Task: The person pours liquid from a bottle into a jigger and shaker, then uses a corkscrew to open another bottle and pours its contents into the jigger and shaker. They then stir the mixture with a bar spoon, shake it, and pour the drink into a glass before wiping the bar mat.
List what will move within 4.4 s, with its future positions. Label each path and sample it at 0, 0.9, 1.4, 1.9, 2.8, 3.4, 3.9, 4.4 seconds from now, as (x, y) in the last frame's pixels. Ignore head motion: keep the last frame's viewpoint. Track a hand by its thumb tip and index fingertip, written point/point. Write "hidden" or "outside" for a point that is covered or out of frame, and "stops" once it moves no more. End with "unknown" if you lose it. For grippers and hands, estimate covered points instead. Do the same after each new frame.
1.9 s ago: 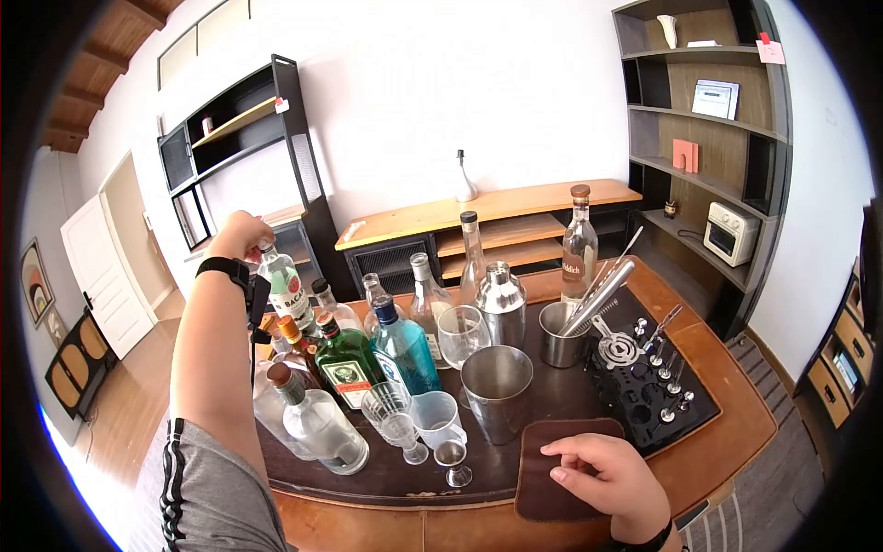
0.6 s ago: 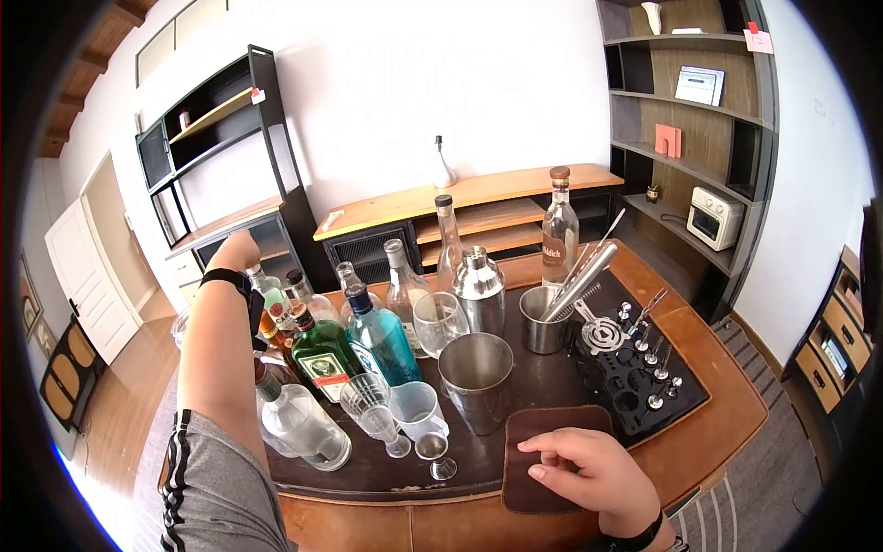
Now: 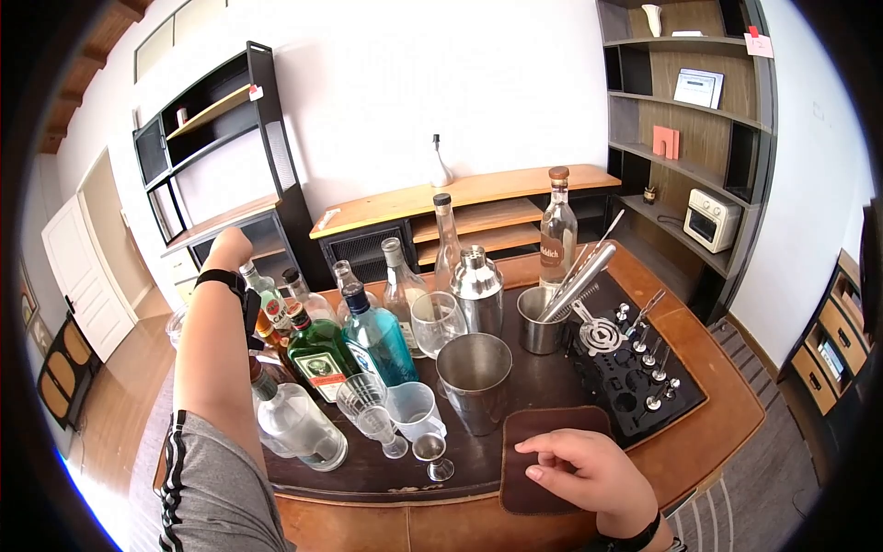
steel jigger: (433, 457) (433, 457) (433, 457) (433, 457) (451, 464) (456, 475) (510, 417) (514, 349)
left hand: (242, 248)/(240, 250) (245, 223)/(241, 222) (93, 336)/(134, 319) (393, 469)/(400, 456) (420, 499)/(435, 462) (417, 491)/(432, 470) (418, 485)/(430, 469) (416, 483)/(430, 468)
right hand: (532, 475)/(522, 452) (532, 469)/(526, 445) (505, 464)/(503, 449) (472, 461)/(474, 452) (441, 478)/(441, 461) (450, 490)/(448, 473) (496, 428)/(496, 400) (506, 359)/(522, 352)

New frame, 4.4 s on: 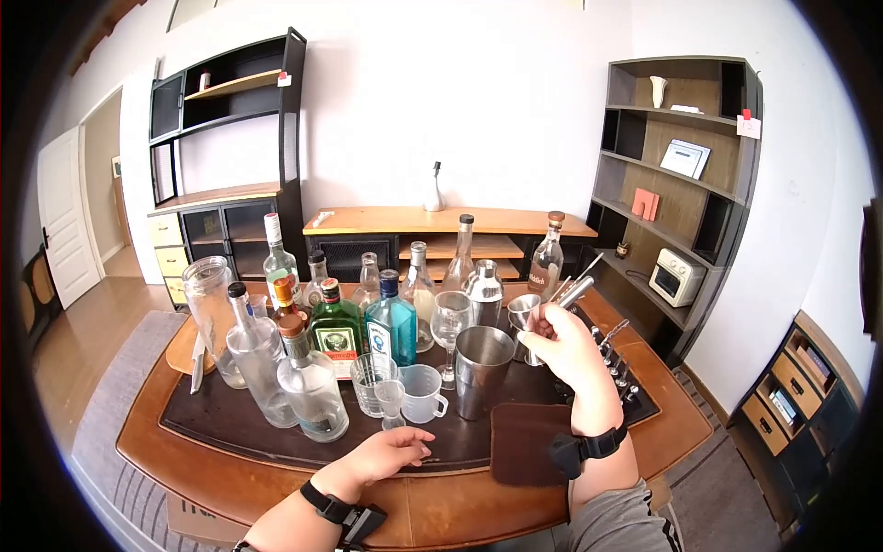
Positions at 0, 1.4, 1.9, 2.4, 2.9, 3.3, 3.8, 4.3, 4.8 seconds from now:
steel jigger: (527, 331) (523, 322) (518, 322) (555, 367) (444, 431) stops
right hand: (522, 337)/(533, 334) (531, 330)/(522, 315) (531, 329)/(522, 313) (537, 386)/(542, 350) (445, 444)/(439, 426) (437, 444)/(430, 428) (432, 449)/(427, 431) (495, 418)/(487, 388) (559, 240)/(577, 230)

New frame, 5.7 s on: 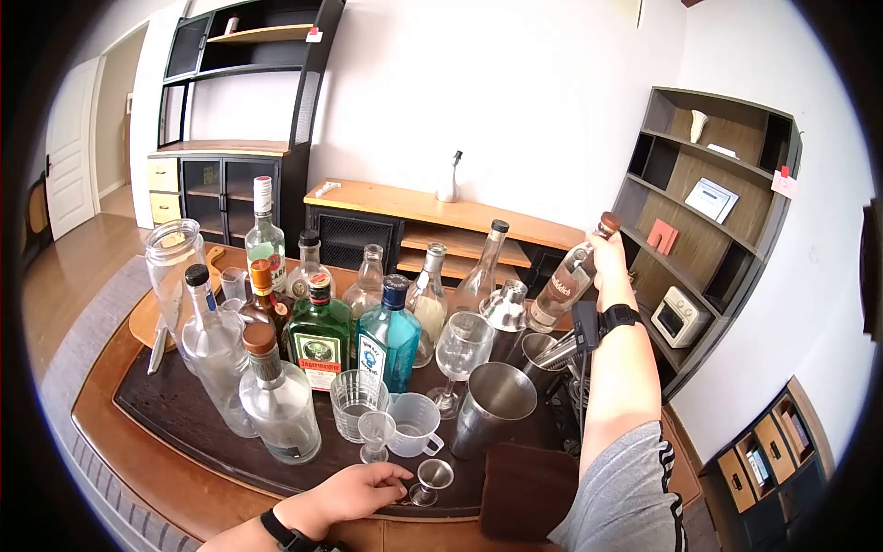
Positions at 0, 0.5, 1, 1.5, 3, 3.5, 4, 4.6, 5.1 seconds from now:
clear Glenfiddich bottle: (567, 282) (655, 291) outside (428, 539) (442, 528) (437, 523) (434, 517) (431, 526) (428, 541)
round brown bottle cap: (610, 221) (735, 168) (611, 504) (520, 504) (619, 508) (634, 471) (549, 481) (513, 481) (505, 482)
left hand: (402, 492)/(408, 480) (399, 499)/(403, 494) outside/(440, 524) outside/(428, 491) outside/(450, 519) outside/(446, 505) outside/(437, 494) outside/(446, 506) outside/(452, 528)
right hand: (588, 231)/(594, 226) (707, 196)/(700, 187) outside/(521, 549) outside/(438, 511) (656, 492)/(577, 491) (676, 441)/(597, 439) (547, 496)/(532, 477) (521, 488)/(501, 477) (510, 491)/(496, 473)

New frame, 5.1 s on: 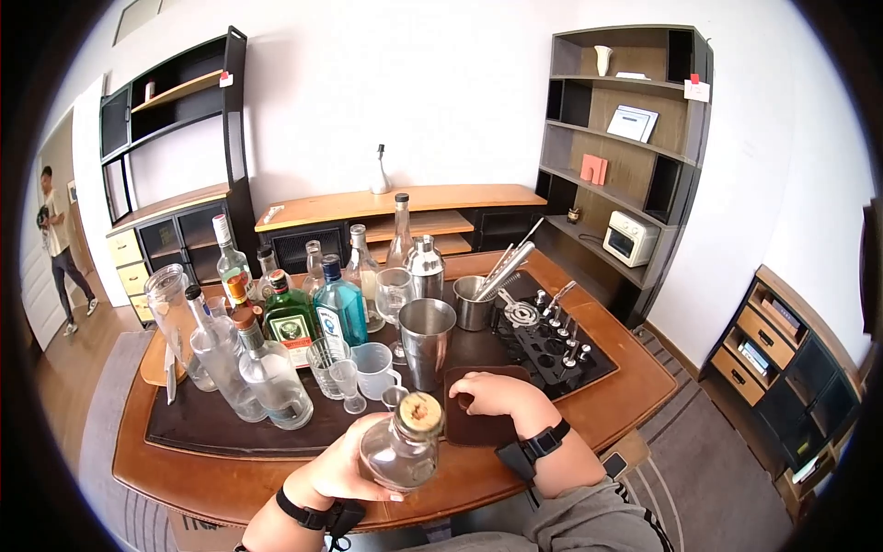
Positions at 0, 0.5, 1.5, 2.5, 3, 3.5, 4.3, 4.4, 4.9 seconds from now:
clear Glenfiddich bottle: (402, 453) (387, 428) (383, 426) (389, 425) (393, 431) (391, 429) (402, 425) (400, 426) (373, 433)
waiter's corkscrew: (563, 291) (563, 291) (552, 298) (319, 258) (323, 285) (304, 321) (344, 292) (350, 281) (290, 290)
left hand: (400, 501)/(400, 420) (390, 483)/(381, 397) (384, 480)/(395, 401) (387, 478)/(386, 397) (390, 482)/(389, 399) (389, 481)/(389, 398) (397, 482)/(393, 396) (396, 480)/(390, 394) (387, 454)/(350, 346)
right hand: (470, 407)/(454, 395) (556, 254)/(555, 251) (562, 294)/(557, 294) (356, 274)/(369, 274) (351, 298)/(370, 299) (328, 332)/(354, 321) (372, 323)/(387, 299) (374, 318)/(393, 298) (315, 322)/(330, 303)

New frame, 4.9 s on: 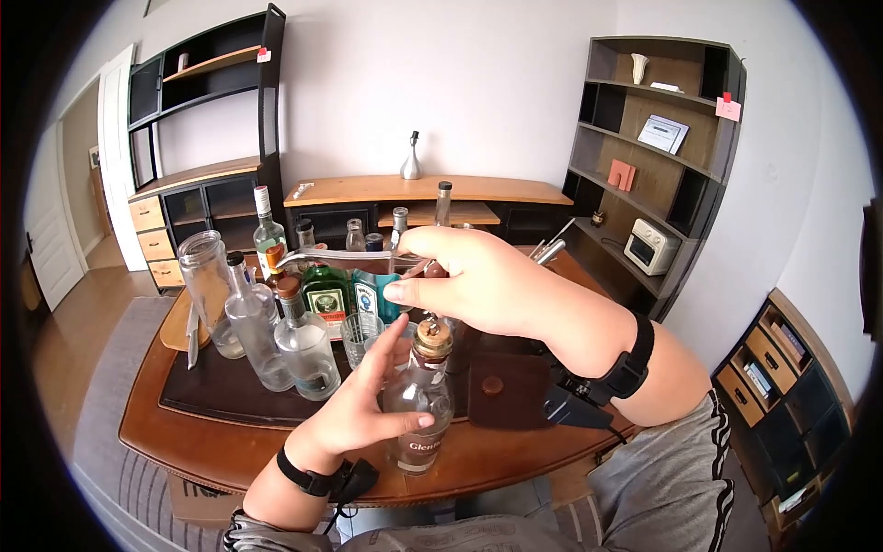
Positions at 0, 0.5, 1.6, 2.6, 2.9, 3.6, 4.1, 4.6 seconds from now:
clear Glenfiddich bottle: (419, 403) (409, 419) (406, 427) (412, 425) (408, 424) (412, 428) (412, 428) (408, 423)
waiter's corkscrew: (375, 259) (349, 301) (335, 317) (365, 261) (414, 278) (355, 264) (421, 305) (373, 335)
left hand: (431, 424)/(404, 320) (440, 379)/(431, 352) (437, 375)/(428, 338) (404, 305)/(402, 322) (404, 311)/(411, 330) (434, 342)/(411, 307) (400, 320)/(414, 327) (419, 337)/(429, 329)
right hand: (391, 292)/(402, 276) (380, 321)/(400, 299) (376, 331)/(401, 313) (395, 253)/(390, 258) (434, 299)/(350, 260) (380, 291)/(402, 289) (397, 285)/(358, 252) (387, 319)/(392, 298)

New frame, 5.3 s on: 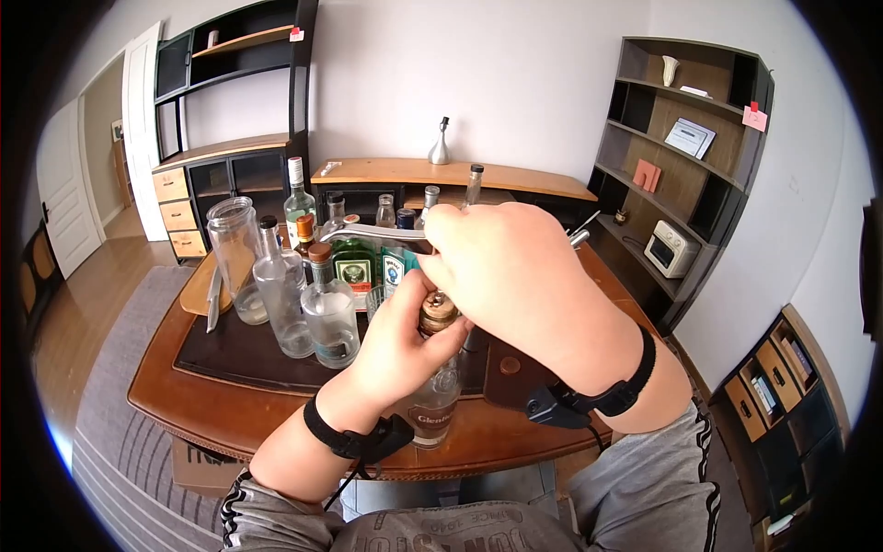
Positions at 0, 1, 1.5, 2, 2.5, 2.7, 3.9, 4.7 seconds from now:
waiter's corkscrew: (403, 236) (387, 250) (391, 279) (390, 253) (394, 232) (398, 234) (429, 249) (442, 246)
left hand: (465, 324)/(449, 280) (479, 337)/(462, 278) (469, 350)/(462, 305) (468, 343)/(460, 301) (467, 339)/(452, 299) (475, 332)/(455, 293) (448, 289)/(459, 302) (460, 289)/(466, 302)
right hand: (433, 259)/(456, 246) (413, 268)/(435, 252) (428, 284)/(438, 265) (409, 275)/(431, 259) (413, 230)/(441, 262) (417, 231)/(451, 268) (409, 296)/(400, 263) (464, 295)/(396, 253)

